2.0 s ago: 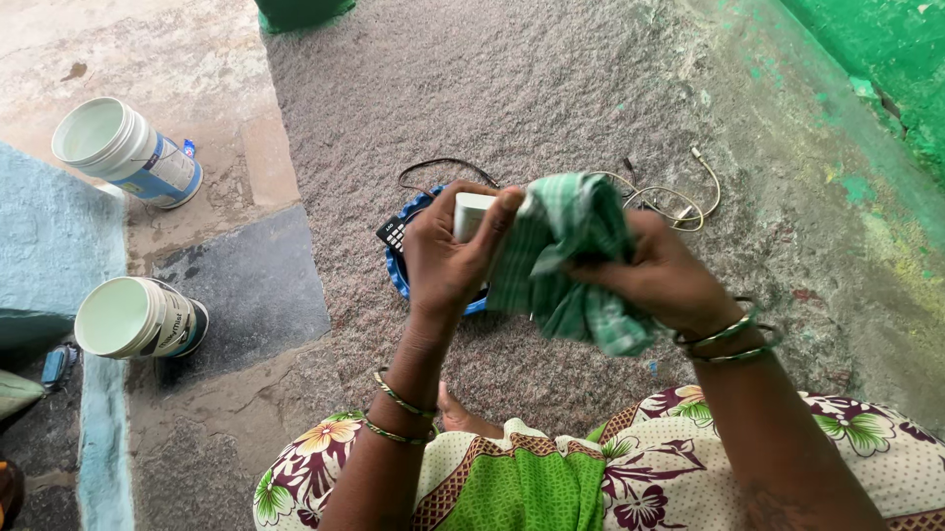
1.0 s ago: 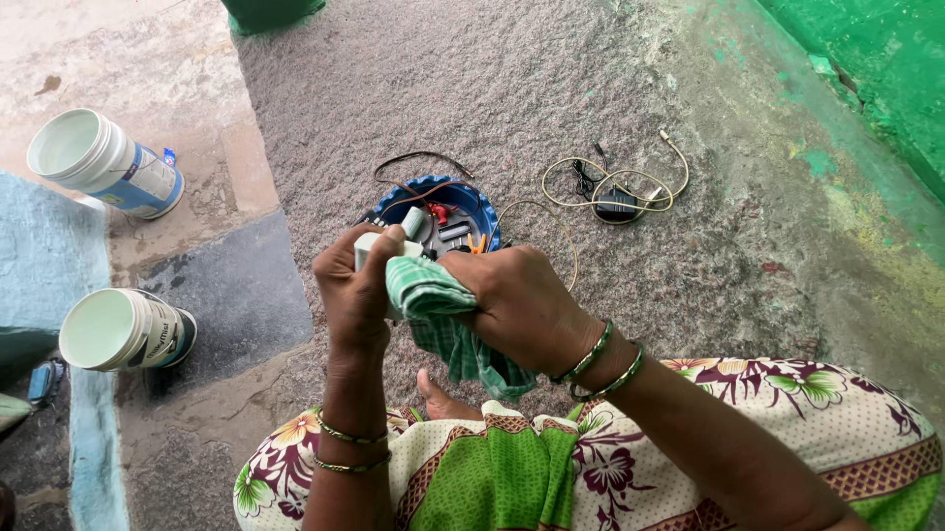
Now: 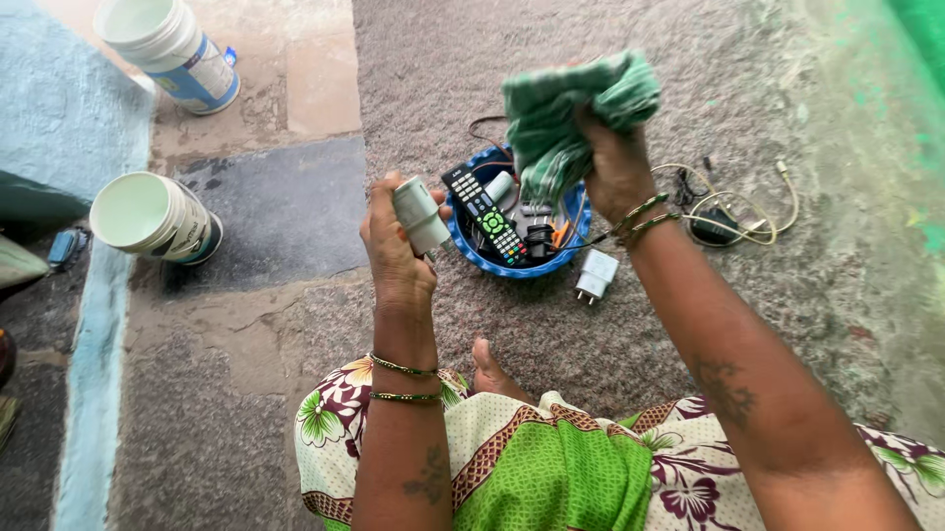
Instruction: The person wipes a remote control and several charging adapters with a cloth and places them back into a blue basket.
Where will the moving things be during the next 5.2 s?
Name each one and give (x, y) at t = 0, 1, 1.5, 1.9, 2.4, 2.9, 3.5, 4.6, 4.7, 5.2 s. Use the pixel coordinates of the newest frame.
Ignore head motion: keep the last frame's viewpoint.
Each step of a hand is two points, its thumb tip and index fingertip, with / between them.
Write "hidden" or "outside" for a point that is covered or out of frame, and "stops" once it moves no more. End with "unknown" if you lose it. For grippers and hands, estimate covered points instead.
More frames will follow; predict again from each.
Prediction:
green checked cloth: (569, 118) (631, 276) (495, 212) (468, 256) (726, 166) (600, 236) (653, 248) (578, 264) (569, 263) (658, 242)
white charging adapter: (421, 215) (441, 213) (440, 206) (429, 196) (487, 203) (547, 217) (628, 237) (562, 214) (548, 216) (561, 242)
thin cream USB cable: (576, 245) (534, 246) (496, 205) (454, 160) (432, 205) stops
left hand: (386, 174)/(412, 180) (418, 167)/(433, 176) (414, 164)/(431, 172) (399, 157)/(417, 165) (446, 173)/(478, 167) (562, 225)/(598, 220) (629, 236)/(636, 221) (543, 212)/(555, 198) (522, 206)/(539, 189) (536, 201)/(570, 207)
right hand: (582, 104)/(584, 81) (638, 244)/(633, 243) (505, 199)/(491, 190) (489, 244)/(450, 232) (734, 143)/(725, 132) (580, 263)/(612, 203) (656, 238)/(633, 245) (585, 291)/(612, 218) (577, 296)/(601, 220) (655, 251)/(674, 194)

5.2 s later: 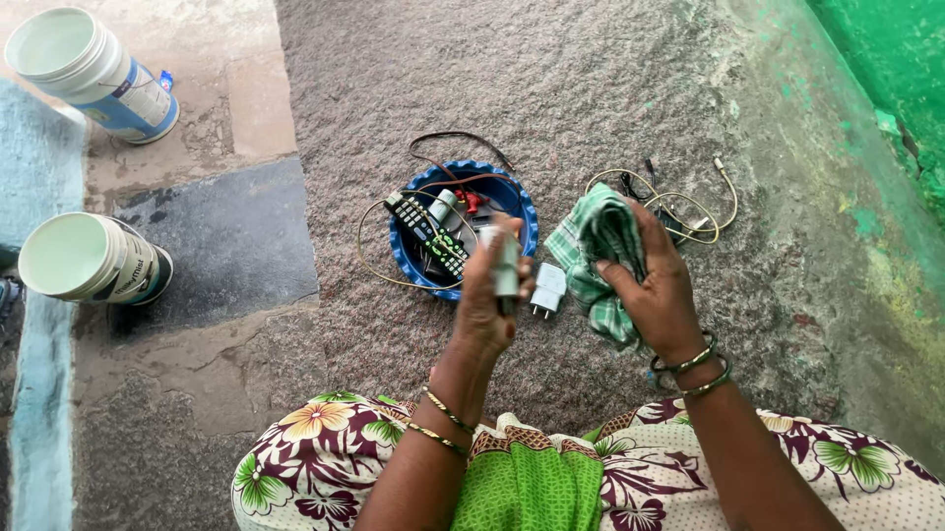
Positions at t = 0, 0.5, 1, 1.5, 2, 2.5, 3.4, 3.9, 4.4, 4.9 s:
green checked cloth: (598, 258) (502, 307) (551, 269) (599, 255) (588, 256) (567, 268) (519, 304) (571, 276) (574, 287) (520, 316)
white charging adapter: (503, 264) (476, 243) (490, 240) (505, 237) (553, 269) (535, 265) (490, 247) (537, 283) (555, 292) (495, 252)
left hand: (473, 226)/(511, 227) (447, 216)/(480, 198) (505, 231)/(534, 208) (529, 251)/(496, 182) (552, 277)/(557, 232) (546, 274)/(542, 220) (469, 229)/(479, 219) (523, 248)/(547, 255) (547, 251)/(567, 260) (469, 230)/(490, 218)
right hand: (596, 267)/(608, 209) (510, 335)/(489, 294) (564, 287)/(545, 242) (611, 255)/(601, 212) (604, 260)/(577, 224) (591, 271)/(562, 234) (544, 312)/(508, 276) (592, 289)/(561, 239) (587, 289)/(577, 242) (542, 324)/(525, 275)

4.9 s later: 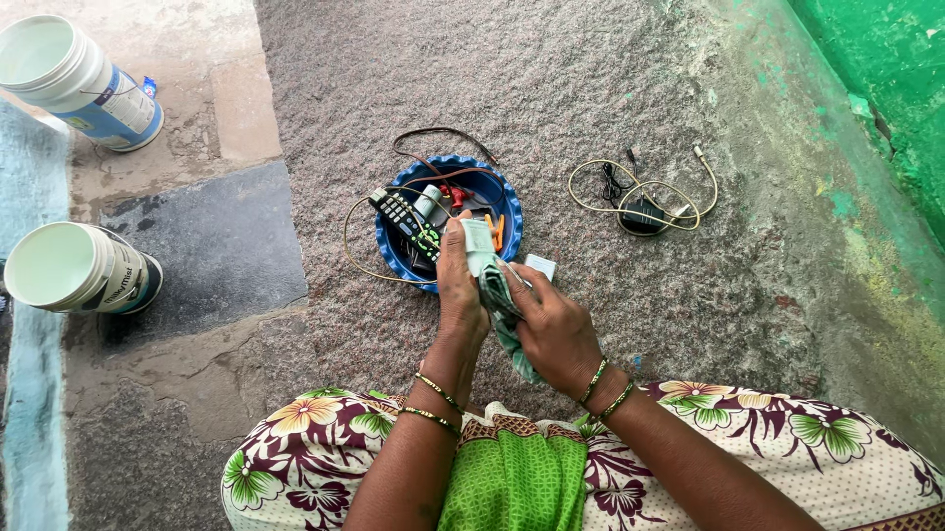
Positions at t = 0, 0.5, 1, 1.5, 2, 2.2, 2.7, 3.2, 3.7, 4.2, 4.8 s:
green checked cloth: (503, 307) (558, 265) (551, 294) (532, 311) (570, 296) (568, 295) (565, 290) (570, 289) (566, 273) (561, 261) (572, 256)
white charging adapter: (477, 245) (525, 248) (523, 243) (479, 234) (513, 234) (514, 233) (501, 227) (491, 228) (493, 226) (509, 240) (497, 240)
left hand: (451, 224)/(472, 212) (533, 242)/(534, 225) (509, 235)/(514, 212) (471, 231)/(453, 218) (502, 237)/(490, 218) (514, 238)/(498, 213) (508, 231)/(482, 209) (486, 228)/(469, 217) (502, 227)/(473, 217) (514, 240)/(486, 235) (478, 238)/(480, 232)
right hand: (525, 314)/(506, 267) (574, 273)/(556, 234) (554, 284)/(543, 253) (537, 300)/(523, 258) (581, 282)/(558, 257) (579, 282)/(559, 260) (569, 282)/(546, 248) (583, 278)/(564, 244) (574, 269)/(552, 241) (573, 272)/(550, 239) (587, 260)/(567, 229)

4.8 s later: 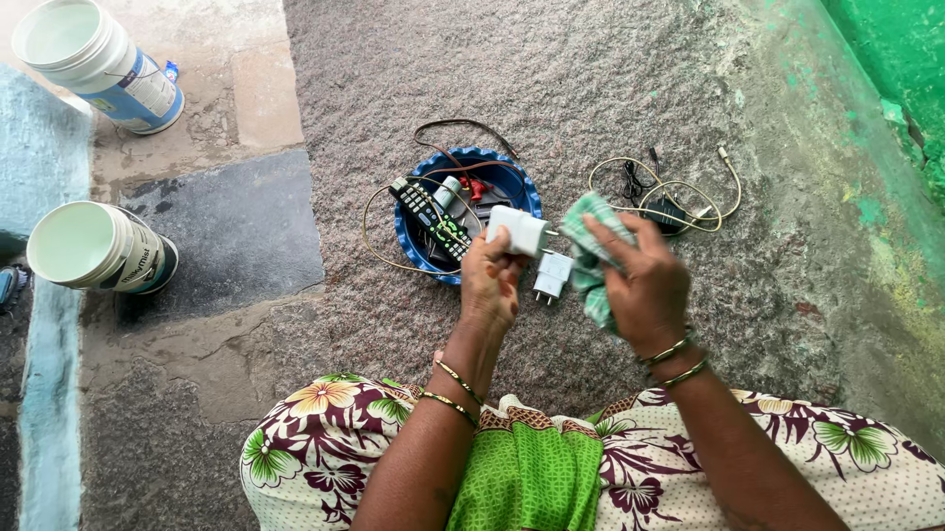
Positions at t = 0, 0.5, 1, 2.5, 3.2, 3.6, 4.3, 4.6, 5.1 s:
green checked cloth: (592, 251) (594, 256) (575, 255) (569, 259) (538, 279) (561, 281) (533, 289) (542, 287) (556, 282)
white charging adapter: (515, 232) (509, 233) (554, 275) (526, 229) (509, 225) (503, 234) (498, 232) (505, 246) (524, 247)
left hand: (497, 229)/(498, 223) (480, 222)/(493, 211) (516, 228)/(562, 245) (551, 254)/(516, 189) (502, 213)/(518, 203) (480, 208)/(499, 203) (469, 218)/(486, 202) (481, 212)/(519, 215) (518, 220)/(529, 217)
right hand: (607, 255)/(589, 223) (610, 264)/(588, 232) (589, 254)/(555, 232) (592, 261)/(555, 228) (532, 302)/(516, 261) (574, 278)/(554, 257) (553, 295)/(517, 259) (563, 290)/(532, 260) (572, 281)/(551, 264)

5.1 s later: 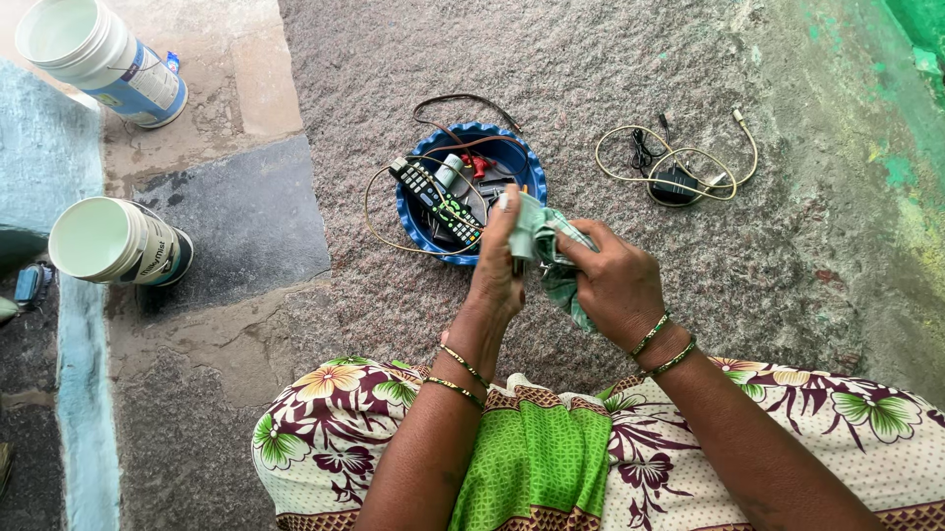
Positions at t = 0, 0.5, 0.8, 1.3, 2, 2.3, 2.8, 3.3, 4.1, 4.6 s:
green checked cloth: (560, 261) (539, 260) (576, 244) (581, 229) (599, 232) (604, 234) (545, 261) (567, 245) (534, 267) (574, 229)
white charging adapter: (526, 226) (516, 202) (521, 217) (540, 207) (563, 230) (545, 231) (500, 214) (513, 222) (490, 219) (514, 229)
left hand: (518, 198)/(531, 195) (483, 192)/(507, 172) (480, 193)/(517, 180) (529, 203)/(539, 173) (565, 242)/(544, 172) (536, 206)/(546, 197) (486, 194)/(498, 185) (482, 193)/(515, 207) (456, 182)/(507, 181) (470, 187)/(533, 189)
right hand: (576, 259)/(554, 242) (566, 268)/(527, 234) (599, 243)/(571, 209) (595, 225)/(574, 199) (619, 223)/(590, 198) (623, 228)/(605, 188) (556, 263)/(541, 234) (588, 240)/(571, 202) (548, 278)/(515, 255) (592, 240)/(570, 205)

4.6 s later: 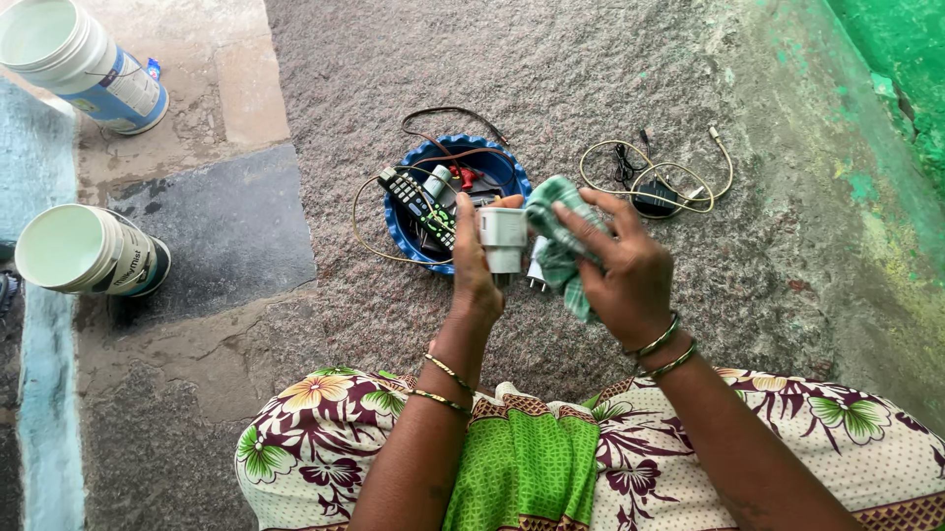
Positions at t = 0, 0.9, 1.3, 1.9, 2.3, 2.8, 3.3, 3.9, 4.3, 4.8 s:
green checked cloth: (561, 239) (562, 241) (561, 270) (598, 231) (595, 238) (587, 249) (629, 233) (622, 224) stops
white charging adapter: (502, 239) (533, 241) (503, 225) (580, 232) (585, 249) (574, 261) (585, 266) stops
black charging adapter: hidden hidden hidden (489, 224) (489, 224) (489, 224) (489, 224) (489, 224) (489, 224) (505, 187)
left hand: (458, 198)/(520, 200) (547, 248)/(509, 162) (519, 205)/(521, 194) (549, 250)/(541, 245) (554, 289)/(545, 276) (545, 287)/(542, 276) (514, 256)/(526, 246) (485, 244)/(468, 237) (467, 236)/(468, 238) (472, 175)/(469, 179)
right hand: (578, 250)/(557, 216) (589, 241)/(551, 216) (565, 249)/(560, 220) (578, 257)/(608, 223) (608, 263)/(606, 231) (583, 288)/(589, 240) (617, 222)/(637, 201) (615, 212)/(629, 184) (615, 214)/(628, 188) (625, 206)/(633, 186)

